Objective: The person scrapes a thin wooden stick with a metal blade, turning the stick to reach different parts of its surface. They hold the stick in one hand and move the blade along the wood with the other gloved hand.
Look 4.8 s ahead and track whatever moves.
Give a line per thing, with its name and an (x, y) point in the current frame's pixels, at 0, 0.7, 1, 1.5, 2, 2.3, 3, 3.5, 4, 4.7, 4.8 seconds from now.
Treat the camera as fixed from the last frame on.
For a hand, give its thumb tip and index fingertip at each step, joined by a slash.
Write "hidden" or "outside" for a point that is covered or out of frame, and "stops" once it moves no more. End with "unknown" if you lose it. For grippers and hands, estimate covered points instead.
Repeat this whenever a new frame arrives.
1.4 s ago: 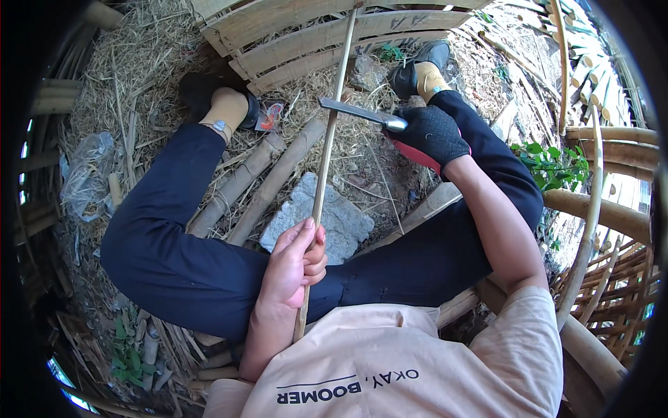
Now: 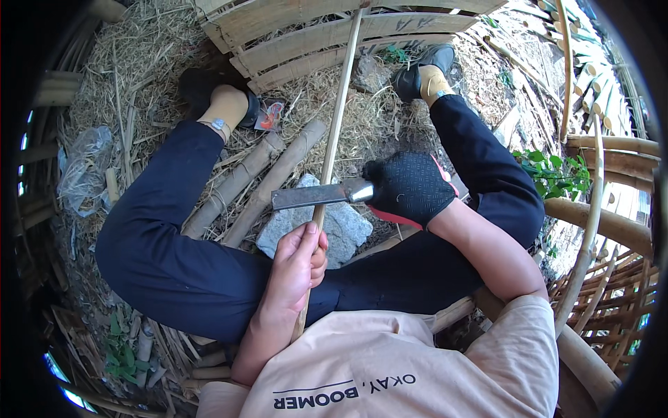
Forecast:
flat metal knife: (334, 193) (385, 108) (340, 183) (349, 151) (333, 194) (335, 191) (351, 170) (370, 125) (340, 190) (390, 100) (391, 107)
right hand: (375, 192)/(374, 186) (409, 123)/(413, 120) (370, 181)/(376, 168) (384, 158)/(385, 153) (370, 189)/(371, 181) (377, 184)/(374, 179) (378, 173)/(382, 161) (397, 139)/(398, 135) (371, 186)/(374, 176) (408, 119)/(411, 117) (407, 122)/(414, 119)

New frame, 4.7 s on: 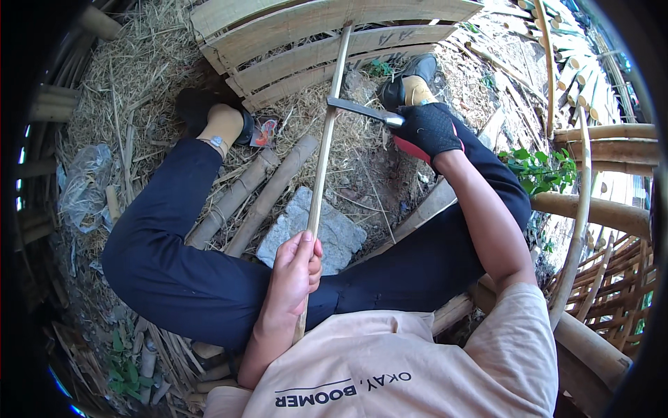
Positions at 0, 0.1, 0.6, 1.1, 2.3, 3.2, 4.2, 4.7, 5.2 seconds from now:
flat metal knife: (375, 114) (376, 121) (331, 195) (343, 151) (360, 132) (352, 145) (369, 134) (334, 202) (365, 123)
left hand: (309, 231)/(318, 251) (312, 231)/(320, 252) (313, 232)/(322, 251) (308, 231)/(319, 252) (306, 237)/(316, 258) (308, 234)/(318, 255) (310, 233)/(318, 252) (295, 227)/(319, 251) (296, 229)/(317, 252)
right hand: (393, 131)/(396, 128) (392, 133)/(398, 131) (363, 191)/(365, 185) (377, 150)/(381, 146) (386, 145)/(386, 142) (376, 159)/(378, 153) (385, 148)/(389, 142) (360, 196)/(363, 187) (379, 146)/(384, 142)

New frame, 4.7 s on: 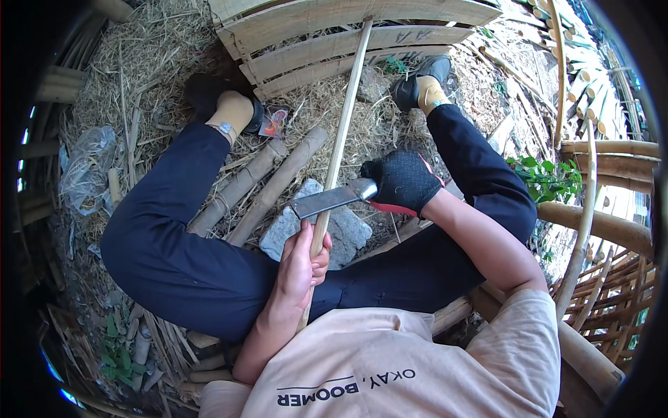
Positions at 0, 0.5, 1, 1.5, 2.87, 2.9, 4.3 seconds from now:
flat metal knife: (343, 195) (378, 118) (344, 189) (356, 151) (392, 110) (391, 113) (355, 171)
left hand: (304, 219)/(326, 244) (305, 220)/(325, 245) (308, 221)/(328, 245) (317, 225)/(328, 244) stops
right hand: (371, 191)/(373, 182) (392, 143)/(397, 138) (371, 189)/(371, 179) (385, 153)/(388, 149) (411, 126)/(413, 122) (406, 132)/(410, 128) (371, 177)/(377, 165)

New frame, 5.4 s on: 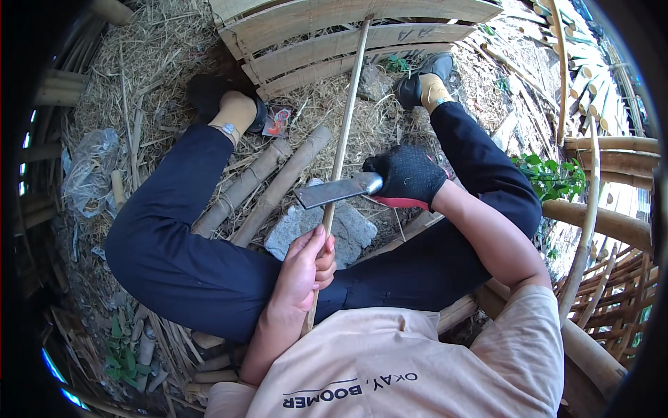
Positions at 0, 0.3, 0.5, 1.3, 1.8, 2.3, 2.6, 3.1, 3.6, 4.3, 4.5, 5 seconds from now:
flat metal knife: (349, 188) (345, 185) (343, 183) (339, 192) (381, 120) (351, 195) (357, 176) (368, 173) (354, 192) (357, 190) (355, 186) (364, 156)
right hand: (373, 188)/(375, 176) (374, 186)/(376, 177) (374, 177)/(376, 170) (366, 199)/(370, 188) (394, 141)/(400, 137) (378, 196)/(381, 185) (382, 178)/(383, 169) (384, 180)/(391, 169) (380, 191)/(383, 181) (378, 193)/(382, 182) (382, 183)/(386, 174) (378, 171)/(384, 159)

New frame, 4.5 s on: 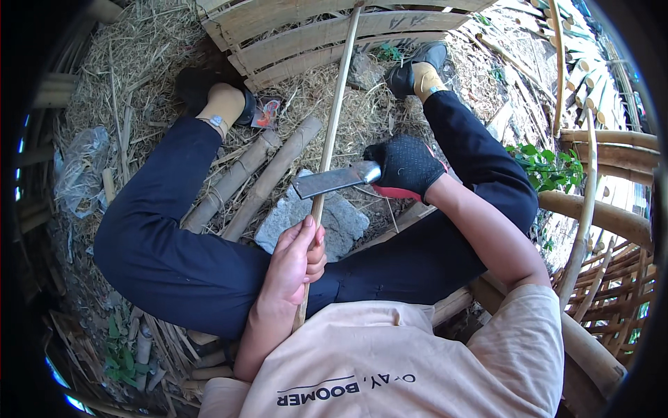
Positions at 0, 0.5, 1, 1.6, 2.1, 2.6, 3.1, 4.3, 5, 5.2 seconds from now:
flat metal knife: (347, 177) (354, 146) (343, 170) (351, 151) (356, 131) (339, 174) (361, 122) (375, 110) (364, 117) (374, 104)
right hand: (374, 174)/(378, 165) (369, 161)/(375, 149) (366, 169)/(372, 161) (368, 161)/(373, 152) (378, 144)/(382, 140) (361, 172)/(366, 164) (382, 130)/(385, 125) (389, 124)/(394, 119) (383, 132)/(388, 127) (390, 123)/(395, 119)

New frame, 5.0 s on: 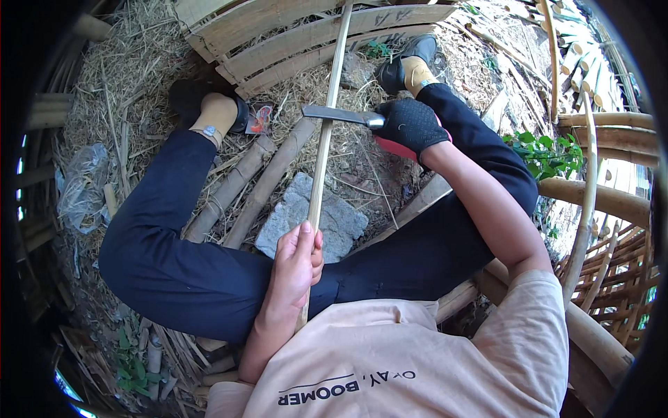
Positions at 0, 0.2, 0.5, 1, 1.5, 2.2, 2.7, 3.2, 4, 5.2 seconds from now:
flat metal knife: (353, 117) (362, 103) (337, 189) (338, 186) (356, 127) (333, 169) (359, 110) (335, 175) (339, 166) (334, 177)
right hand: (373, 131)/(378, 125) (379, 121)/(384, 116) (360, 189)/(363, 176) (359, 178)/(365, 169) (363, 141)/(373, 135) (362, 168)/(365, 162) (379, 125)/(383, 121) (357, 177)/(364, 166) (366, 162)/(367, 150) (359, 182)/(362, 170)

